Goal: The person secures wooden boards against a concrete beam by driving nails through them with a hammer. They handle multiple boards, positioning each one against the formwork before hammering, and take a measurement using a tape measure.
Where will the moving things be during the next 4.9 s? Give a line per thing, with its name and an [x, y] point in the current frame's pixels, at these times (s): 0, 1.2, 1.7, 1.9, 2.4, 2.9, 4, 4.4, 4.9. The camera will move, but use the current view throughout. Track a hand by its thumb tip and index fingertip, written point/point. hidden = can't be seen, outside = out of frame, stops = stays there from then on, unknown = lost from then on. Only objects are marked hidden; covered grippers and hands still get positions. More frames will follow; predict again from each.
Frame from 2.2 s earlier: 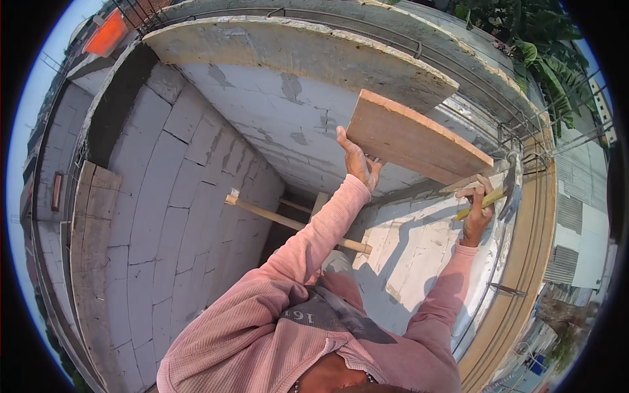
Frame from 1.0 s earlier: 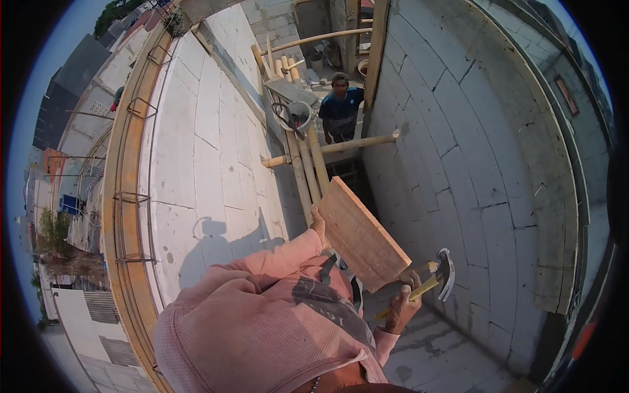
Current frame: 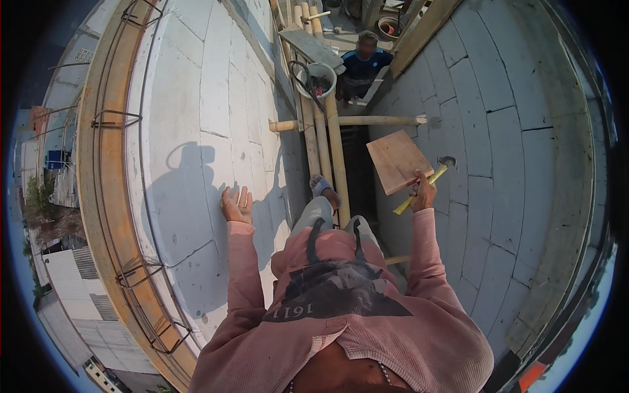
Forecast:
reddish-brown wooden board: [399, 161] [370, 76] [367, 74] [370, 78] hidden hidden hidden hidden hidden
yellow-handled claw hammer: [429, 182] [387, 88] [383, 89] [379, 100] [371, 151] [391, 88] outside outside [140, 210]
grey plywood panel with a brown patch: hidden hidden hidden hidden hidden hidden hidden [134, 53] [182, 317]
left hand: [225, 187]/[229, 191] [249, 132]/[244, 137] [319, 74]/[318, 73] [320, 81]/[321, 80] [318, 83]/[318, 82] [325, 87]/[322, 90] [247, 127]/[251, 121] [143, 195]/[158, 147] [249, 328]/[242, 320]
right hand: [418, 171]/[420, 174] [381, 80]/[382, 83] [383, 79]/[381, 82] [380, 92]/[377, 95] [371, 147]/[367, 153] [382, 82]/[379, 90] unknown

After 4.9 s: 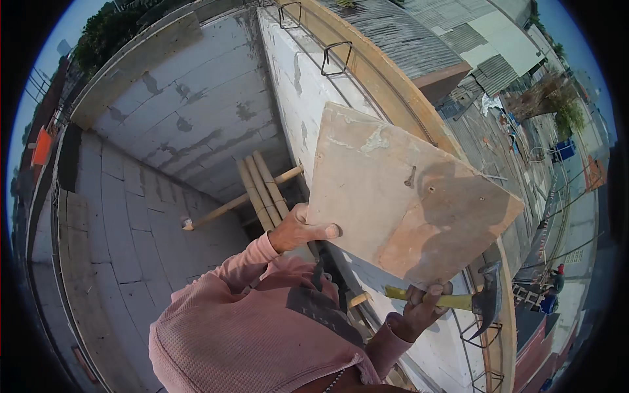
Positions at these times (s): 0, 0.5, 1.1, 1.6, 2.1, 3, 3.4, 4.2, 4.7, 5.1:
yellow-handled claw hammer: [450, 302] [349, 162] [314, 129] [318, 129] [311, 103] [233, 69] [253, 72] [225, 53] [239, 59] [243, 74]
grey plywood panel with a brown patch: [408, 196] [234, 149] [186, 77] [225, 11] [232, 7] [221, 79] [221, 82] [223, 20] [232, 13] [227, 13]
left hand: [335, 230]/[344, 217] [193, 166]/[199, 165] [163, 87]/[169, 94] [206, 13]/[210, 23] [213, 11]/[214, 21] [213, 90]/[209, 91] [211, 86]/[207, 92] [201, 10]/[199, 12] [223, 4]/[223, 1] outside
right hand: [436, 290]/[432, 278] [331, 164]/[332, 160] [304, 133]/[305, 144] [307, 133]/[308, 143] [295, 105]/[296, 114] [224, 69]/[229, 81] [238, 73]/[246, 75] [236, 39]/[233, 42] [242, 47]/[239, 53] [240, 64]/[239, 72]

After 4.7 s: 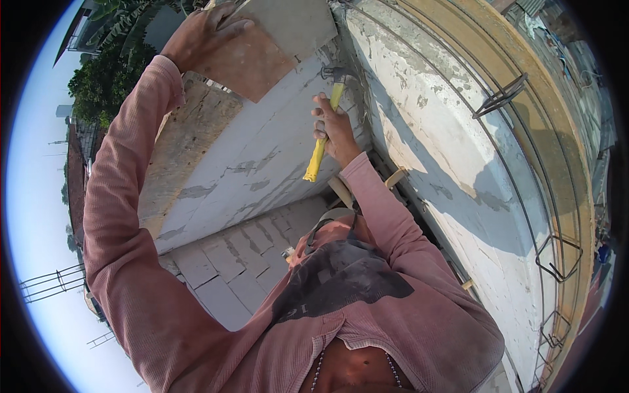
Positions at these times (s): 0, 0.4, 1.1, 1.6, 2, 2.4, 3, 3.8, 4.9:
yellow-handled claw hammer: [327, 120] [349, 149] [347, 126] [337, 133] [339, 135] [333, 135] [324, 134] [324, 112] [351, 151]
grey plywood panel with a brown patch: [270, 37] [263, 44] [259, 45] [262, 52] [266, 55] [263, 54] [264, 48] [259, 53] [266, 46]
left hand: [240, 29]/[232, 19] [227, 13]/[235, 9] [214, 1]/[227, 5] [236, 45]/[238, 19] [233, 25]/[247, 18] [215, 30]/[229, 18] [242, 39]/[219, 37] [239, 45]/[220, 36] [227, 104]/[245, 96]
right hand: [323, 95]/[316, 102] [336, 133]/[337, 141] [332, 131]/[335, 134] [325, 139]/[328, 142] [327, 141]/[331, 143] [320, 140]/[326, 144] [318, 141]/[320, 134] [304, 111]/[308, 111] [319, 158]/[325, 148]

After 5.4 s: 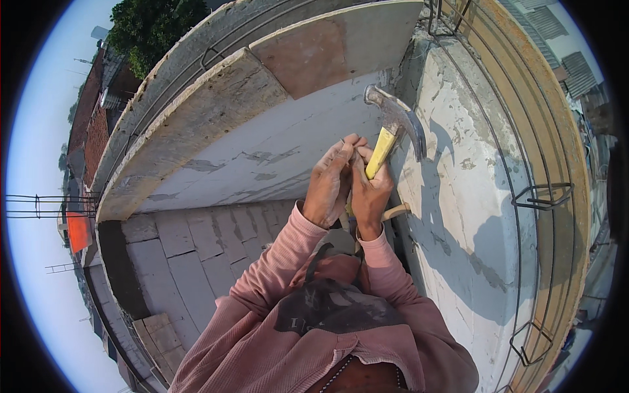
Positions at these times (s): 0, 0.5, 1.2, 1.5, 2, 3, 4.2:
yellow-handled claw hammer: [379, 155] [388, 147] [376, 146] [368, 142] [359, 144] [365, 136] [385, 210]
left hand: [345, 145]/[355, 137] [349, 103]/[347, 85] [349, 19]/[361, 14] [355, 14]/[367, 8] [336, 17]/[370, 16] [333, 12]/[366, 6] [380, 134]/[382, 130]
right hand: [356, 157]/[359, 152] [394, 138]/[373, 150] [389, 130]/[382, 140] [380, 124]/[372, 137] [375, 126]/[370, 135] [377, 131]/[370, 143] [387, 197]/[379, 207]

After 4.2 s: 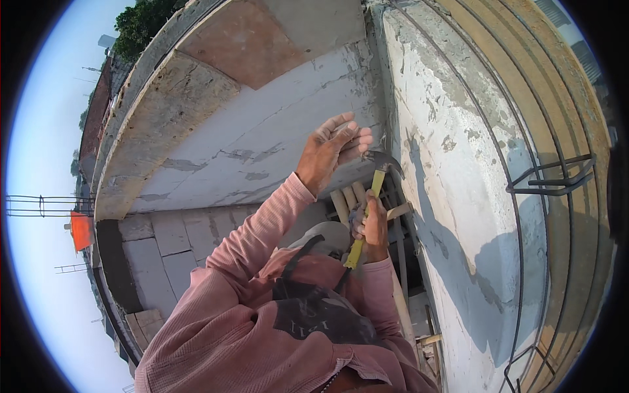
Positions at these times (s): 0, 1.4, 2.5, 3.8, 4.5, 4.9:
yellow-handled claw hammer: [370, 206] [362, 117] [367, 142] [353, 83] [365, 104] [342, 104]
left hand: [349, 118]/[355, 115] [353, 37]/[361, 39] [272, 10]/outside [280, 15]/outside [302, 33]/[344, 1] [284, 11]/outside
right hand: [372, 192]/[364, 204] [350, 110]/[355, 111] [350, 137]/[354, 135] [343, 87]/[343, 91] [344, 85]/[342, 91] [317, 100]/[318, 107]

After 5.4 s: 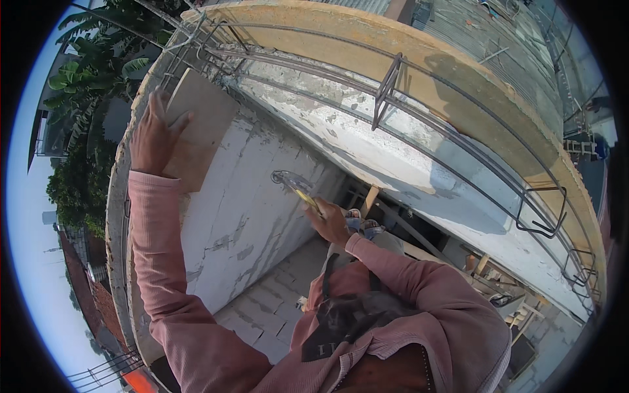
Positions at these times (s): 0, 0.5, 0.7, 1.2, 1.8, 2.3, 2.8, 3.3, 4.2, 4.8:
yellow-handled claw hammer: [310, 201] [550, 217] [540, 154] [518, 155] [557, 238] stops
left hand: [184, 116]/[157, 93] [380, 107]/[376, 71] [390, 112]/[378, 91] [379, 94]/[366, 55] [540, 293]/[554, 271] [549, 255]/[554, 225] [541, 257]/[546, 236] [514, 260]/[504, 249] [508, 276]/[494, 273] [507, 264]/[491, 258]
right hand: [302, 207]/[309, 207] [532, 248]/[546, 225] [532, 196]/[543, 183] [509, 170]/[520, 168] [531, 327]/[534, 322] [385, 324]/[381, 321] [451, 330]/[447, 326] [483, 318]/[480, 317] [475, 298]/[472, 299] [501, 316]/[498, 310]

